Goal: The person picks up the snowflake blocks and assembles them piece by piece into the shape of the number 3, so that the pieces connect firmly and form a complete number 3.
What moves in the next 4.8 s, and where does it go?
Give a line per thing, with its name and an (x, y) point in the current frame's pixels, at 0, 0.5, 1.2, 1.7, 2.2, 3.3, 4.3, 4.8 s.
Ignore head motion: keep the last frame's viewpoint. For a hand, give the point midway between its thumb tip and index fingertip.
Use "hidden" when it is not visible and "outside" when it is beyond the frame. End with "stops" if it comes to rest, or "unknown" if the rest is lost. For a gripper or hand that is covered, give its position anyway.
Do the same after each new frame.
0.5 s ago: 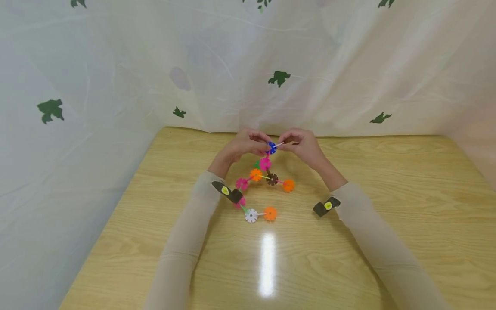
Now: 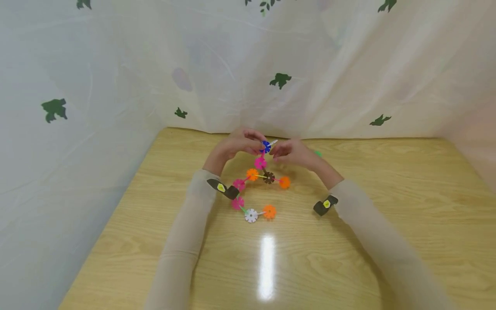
green snowflake block: hidden hidden (275, 166) (285, 160) (287, 144) stops
right hand: (273, 158) (268, 170) (274, 168) (282, 162) (285, 139) stops

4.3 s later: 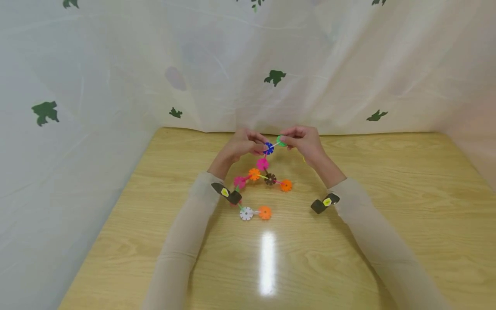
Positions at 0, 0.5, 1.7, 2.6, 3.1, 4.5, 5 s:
multicolored snowflake block assembly: (263, 177) (261, 178) (261, 178) (262, 177) (266, 177) (272, 180) (275, 183)
yellow snowflake block: (306, 159) (306, 159) (308, 159) (307, 160) (297, 148) (293, 139) (291, 141)
right hand: (282, 136) (281, 138) (308, 160) (306, 160) (297, 146) (294, 141) (291, 142)

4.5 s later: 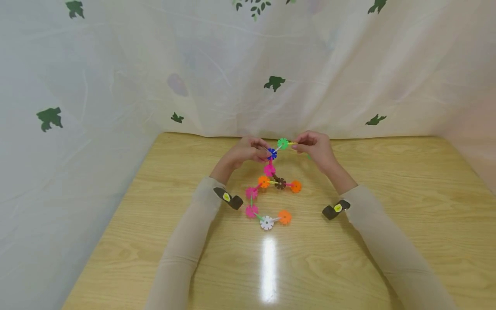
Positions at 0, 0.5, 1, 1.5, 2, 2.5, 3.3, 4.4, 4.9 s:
multicolored snowflake block assembly: (272, 183) (275, 186) (275, 192) stops
white snowflake block: (277, 149) (275, 152) (273, 157) stops
green snowflake block: (284, 144) (281, 146) (278, 151) stops
yellow snowflake block: (293, 143) (290, 144) (286, 149) stops
right hand: (294, 144) (291, 145) (288, 149) (287, 150) (287, 152) (285, 151) (299, 151) (312, 156) (310, 158)

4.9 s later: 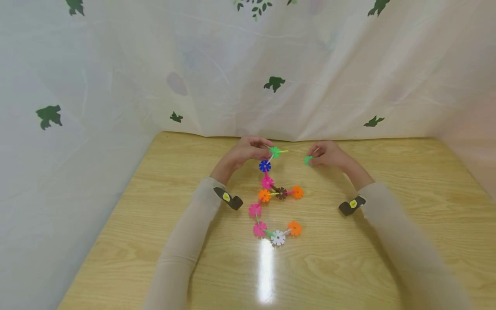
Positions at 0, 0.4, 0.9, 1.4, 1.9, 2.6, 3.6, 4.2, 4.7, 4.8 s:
green snowflake block: (308, 160) (296, 156) (294, 150) (293, 152) (291, 152) (291, 152) (290, 151) (290, 152) stops
right hand: (309, 159) (296, 154) (297, 150) (295, 150) stops

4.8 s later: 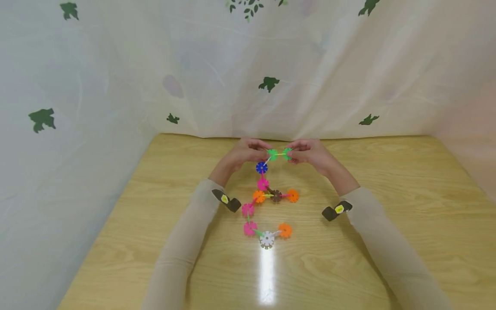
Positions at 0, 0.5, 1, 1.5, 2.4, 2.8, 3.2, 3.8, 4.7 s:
multicolored snowflake block assembly: (268, 196) (268, 195) (271, 182) (274, 176) (279, 180) (278, 184) stops
white snowflake block: (267, 161) (267, 159) (275, 149) (281, 143) (299, 154) (304, 166) (305, 170) (306, 171) (313, 177)
green snowflake block: (273, 155) (272, 154) (282, 144) (288, 140) (306, 153) (312, 167) (314, 172) (314, 173) (321, 181)
yellow snowflake block: (281, 154) (280, 153) (289, 143) (297, 139) (314, 157) (319, 172) (319, 177) (319, 178) (325, 187)
green snowflake block: (288, 154) (287, 152) (297, 145) (304, 142) (322, 161) (324, 176) (325, 182) (324, 185) (329, 195)
left hand: (271, 153) (270, 151) (258, 159) (252, 178) (255, 172) (258, 171) (260, 169) (243, 173) (246, 177)
right hand: (288, 152) (288, 151) (298, 142) (304, 140) (319, 161) (323, 178) (324, 184) (319, 169) (321, 180)

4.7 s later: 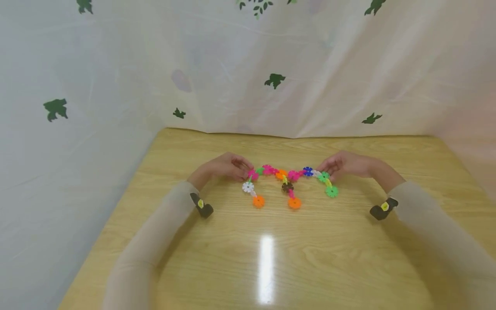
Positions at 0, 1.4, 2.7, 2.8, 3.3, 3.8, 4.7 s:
multicolored snowflake block assembly: (284, 181) (290, 176) (292, 166) (293, 166) (295, 166) (297, 166) (298, 169)
white snowflake block: (316, 174) (325, 181) (324, 181) (323, 182) (320, 188) (317, 192) (310, 198)
green snowflake block: (324, 177) (331, 187) (327, 189) (325, 190) (322, 195) (316, 200) (307, 205)
yellow snowflake block: (328, 183) (332, 195) (324, 196) (322, 196) (316, 200) (309, 203) (299, 207)
green snowflake block: (332, 191) (332, 204) (321, 203) (319, 203) (310, 207) (301, 208) (290, 210)
left hand: (250, 173) (251, 162) (263, 167) (264, 165) (267, 160) (271, 157) (273, 155)
right hand: (324, 176) (324, 175) (321, 176) (321, 176) (320, 181) (318, 187) (315, 194)

